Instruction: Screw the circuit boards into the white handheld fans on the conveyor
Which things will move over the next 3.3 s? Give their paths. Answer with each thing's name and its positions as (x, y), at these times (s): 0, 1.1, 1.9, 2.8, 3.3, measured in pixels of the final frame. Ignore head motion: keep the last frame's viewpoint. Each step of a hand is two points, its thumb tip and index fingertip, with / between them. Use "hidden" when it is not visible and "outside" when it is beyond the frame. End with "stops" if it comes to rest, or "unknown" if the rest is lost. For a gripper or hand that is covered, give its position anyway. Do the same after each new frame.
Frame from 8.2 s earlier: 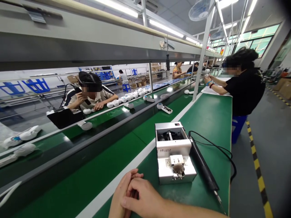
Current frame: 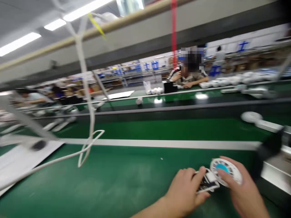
white handheld fan: (214, 177) outside outside outside outside
left hand: (212, 203)/(205, 170) (237, 209)/(243, 191) (247, 214)/(249, 193) outside/(259, 199) outside/(261, 199)
right hand: (219, 169)/(222, 161) outside unknown

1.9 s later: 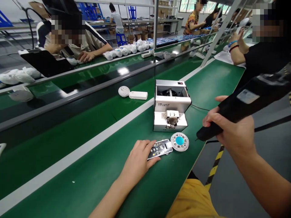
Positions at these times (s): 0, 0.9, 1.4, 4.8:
black electric screwdriver: (243, 104) (228, 89) (212, 109) (230, 90)
right hand: (208, 116)/(217, 102) (186, 100)/(196, 94) (178, 119)/(184, 109) (189, 99)/(196, 90)

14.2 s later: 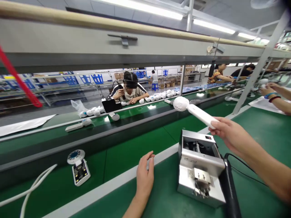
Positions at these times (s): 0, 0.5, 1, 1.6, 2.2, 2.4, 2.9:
black electric screwdriver: (230, 191) (230, 191) (238, 193) outside outside outside (274, 182)
white handheld fan: (195, 111) outside outside outside outside outside outside
left hand: (153, 159)/(154, 153) (142, 196)/(150, 192) outside/(159, 210) outside outside outside outside
right hand: (211, 122)/(207, 122) (233, 184)/(232, 182) (234, 176)/(237, 184) outside/(240, 196) (262, 201)/(271, 184) (242, 177)/(255, 170) (226, 174)/(237, 170)

